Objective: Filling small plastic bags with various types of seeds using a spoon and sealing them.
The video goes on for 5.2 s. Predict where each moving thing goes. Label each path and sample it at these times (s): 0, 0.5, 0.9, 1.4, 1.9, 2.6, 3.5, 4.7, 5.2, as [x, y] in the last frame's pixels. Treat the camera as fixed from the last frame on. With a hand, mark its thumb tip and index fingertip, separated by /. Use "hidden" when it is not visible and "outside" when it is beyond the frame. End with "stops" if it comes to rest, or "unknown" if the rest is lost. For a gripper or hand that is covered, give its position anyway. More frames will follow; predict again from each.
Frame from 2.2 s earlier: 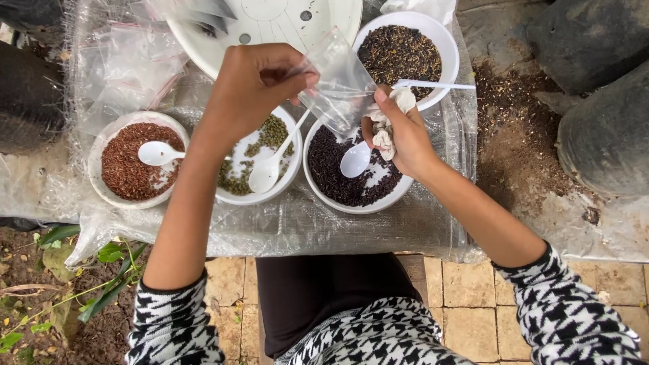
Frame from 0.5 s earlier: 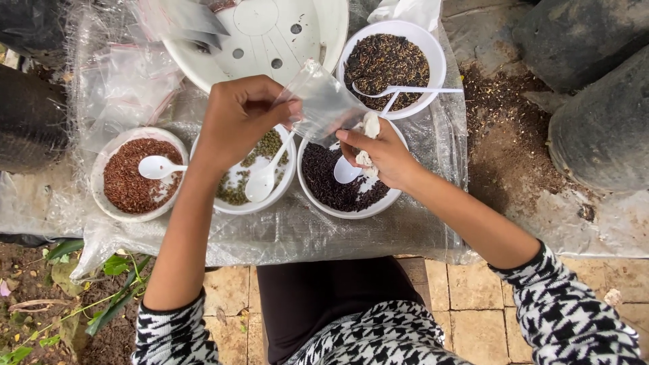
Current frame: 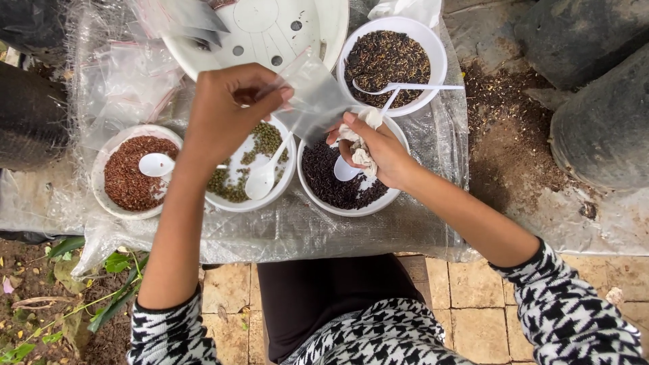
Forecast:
small clear zip bag: [312, 99] [317, 136] [335, 139] [315, 116] [321, 122] [210, 7] [201, 4] [202, 1] [205, 5]
crumpled white tissue: [363, 138] [350, 158] [355, 161] [359, 152] [362, 150] [362, 130] [356, 135] stops
left hand: [288, 90]/[290, 97] [320, 125]/[315, 125] [339, 120]/[341, 113] [304, 100]/[301, 96] [303, 110]/[300, 105] outside outside/[171, 8] outside outside
right hand: [344, 117]/[327, 127] [321, 168]/[322, 172] [323, 171]/[313, 166] [331, 149]/[324, 148] [332, 151]/[329, 149] [348, 123]/[338, 113] [338, 135]/[334, 132] [337, 137]/[333, 135] [336, 138]/[332, 138]

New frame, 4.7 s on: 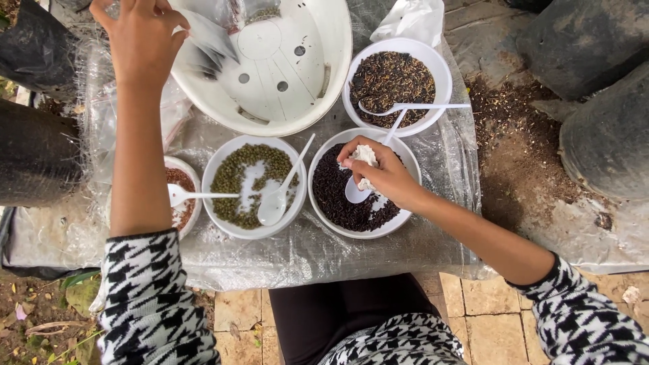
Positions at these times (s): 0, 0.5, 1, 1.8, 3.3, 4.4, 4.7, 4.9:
small clear zip bag: [206, 39] [209, 41] [211, 40] [197, 56] stops
small clear zip bag: hidden hidden hidden [147, 102] [323, 162] [321, 168] [318, 161] [321, 158]
crumpled white tissue: [363, 162] [363, 163] [362, 163] [362, 166] [373, 170] [366, 176] [372, 166] [376, 161]
left hand: [185, 30]/[180, 25] [187, 32]/[182, 29] [185, 31]/[179, 30] [169, 107]/[144, 94] [340, 186]/[336, 187] [341, 189]/[342, 194] [332, 188]/[331, 191] [324, 191]/[321, 192]
right hand: [345, 162]/[341, 160] [344, 163]/[340, 163] [344, 165]/[340, 164] [342, 166]/[340, 167] [343, 173]/[344, 174] [344, 178]/[336, 166] [347, 162]/[343, 158] [351, 161]/[347, 154]

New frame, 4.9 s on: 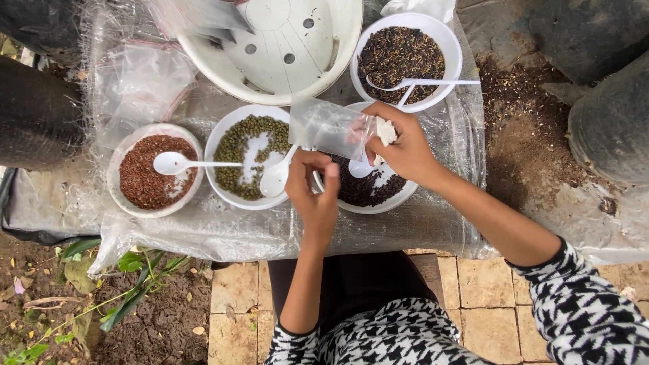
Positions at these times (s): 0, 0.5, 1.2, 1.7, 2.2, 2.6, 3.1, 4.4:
small clear zip bag: [330, 128] [326, 135] [256, 141] [321, 135] [323, 151] [295, 146] [309, 160] [318, 136]
crumpled white tissue: [384, 133] [382, 129] [375, 131] [376, 142] [379, 148] [372, 147] [373, 119] [330, 134]
left hand: [331, 159]/[328, 161] [316, 154]/[318, 153] [239, 147]/[238, 156] [307, 147]/[310, 151] [375, 199]/[354, 115] [323, 178]/[315, 116] [367, 177]/[325, 121] [292, 140]/[280, 109]
right hand: [360, 133]/[356, 125] [358, 135]/[355, 132] [358, 131]/[348, 129] [351, 143]/[342, 138] [347, 156]/[345, 165] [351, 152]/[344, 155] [363, 129]/[381, 122] [334, 181]/[329, 135]

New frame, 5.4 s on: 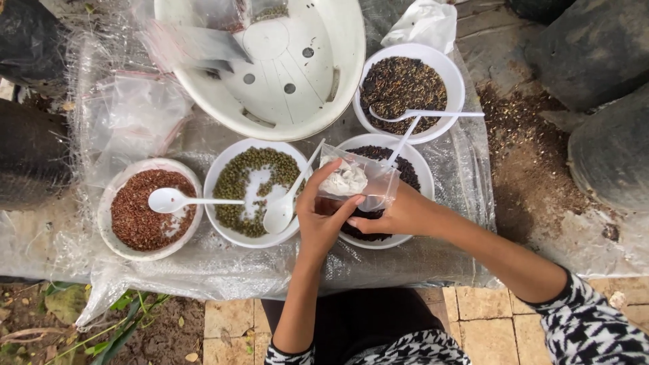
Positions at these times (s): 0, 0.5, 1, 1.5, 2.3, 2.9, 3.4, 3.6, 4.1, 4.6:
small clear zip bag: [357, 177] [351, 188] [360, 179] [356, 178] [349, 170] [334, 187] [300, 198] [297, 203] [282, 207] [277, 208]
crumpled white tissue: [344, 179] [347, 193] [361, 186] [391, 161] [397, 152] [415, 167] [423, 132] [429, 127] [450, 116] [434, 125]
white plastic spoon: [392, 158] [392, 158] [392, 158] [392, 158] [392, 158] [392, 158] [382, 171] [384, 163] [410, 142] [397, 149]
left hand: [360, 195]/[335, 158] [324, 186]/[329, 169] [331, 186]/[327, 176] [325, 189]/[321, 180] [331, 198]/[313, 171] [372, 210]/[331, 154] [324, 219]/[286, 173] [320, 234]/[281, 175] [293, 241]/[271, 182] [304, 244]/[252, 179]
right hand: [347, 218]/[336, 193] [359, 219]/[342, 209] [372, 209]/[355, 197] [393, 149]/[387, 168] [388, 167]/[380, 156] [426, 147]/[409, 168] [402, 129]/[410, 121] [417, 112]/[415, 112] [450, 88]/[457, 94] [433, 98]/[440, 104]

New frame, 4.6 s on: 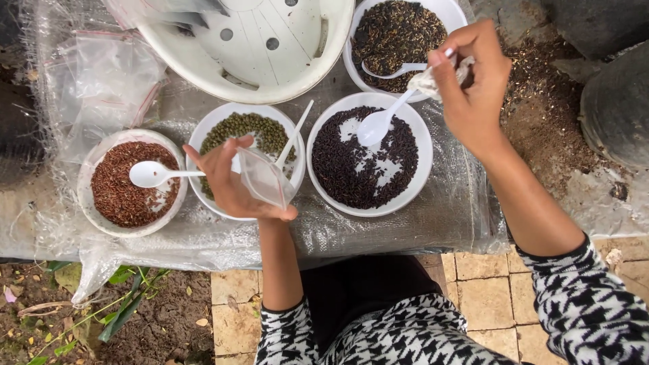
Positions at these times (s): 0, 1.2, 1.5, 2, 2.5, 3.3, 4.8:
small clear zip bag: [264, 178] [344, 152] [347, 153] [339, 154] [306, 150] [287, 159] [288, 160]
crumpled white tissue: [434, 79] [458, 71] [425, 124] [496, 100] [459, 71] [437, 83] [442, 68]
white plastic spoon: [393, 108] [398, 104] [383, 128] [422, 104] [406, 103] [392, 100] [397, 108]
left hand: [295, 215]/[233, 148] [381, 175]/[339, 118] [386, 174]/[346, 116] [374, 182]/[337, 118] [313, 185]/[294, 111] [284, 195]/[270, 120] [287, 197]/[289, 129]
right hand: [433, 46]/[441, 53] [463, 21]/[466, 32] [425, 104]/[428, 106] [535, 59]/[534, 54] [477, 25]/[478, 34] [439, 51]/[445, 59] [449, 27]/[453, 42]

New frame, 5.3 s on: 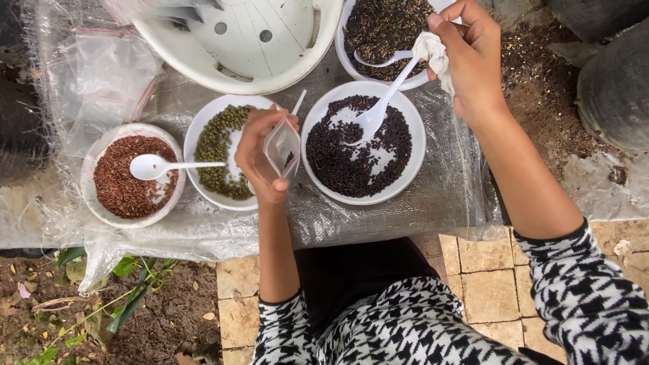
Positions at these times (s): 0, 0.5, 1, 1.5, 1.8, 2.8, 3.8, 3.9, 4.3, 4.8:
small clear zip bag: [283, 149] [315, 150] [331, 148] [329, 147] [325, 148] [305, 138] [330, 88] [325, 87] [334, 86] [331, 80]
crumpled white tissue: [433, 55] [448, 48] [444, 70] [449, 93] [442, 82] [363, 153] [364, 139] [366, 135] [370, 129] [372, 129]
white plastic spoon: [386, 99] [391, 89] [385, 104] [378, 101] [367, 100] [372, 85] stops
left hand: [284, 185]/[284, 118] [339, 179]/[315, 120] [360, 174]/[335, 121] [362, 167]/[335, 117] [361, 165]/[333, 117] [252, 117]/[317, 102] [340, 131]/[334, 122] [336, 134]/[327, 131] [331, 129]/[322, 123] [320, 128]/[316, 122]
right hand: [430, 17]/[438, 30] [453, 2]/[448, 13] [452, 25]/[458, 33] [462, 65]/[462, 61] [457, 45]/[459, 46] [348, 153]/[337, 143] [353, 127]/[345, 121] [351, 122]/[342, 123] [354, 115]/[345, 111] [354, 117]/[342, 111]

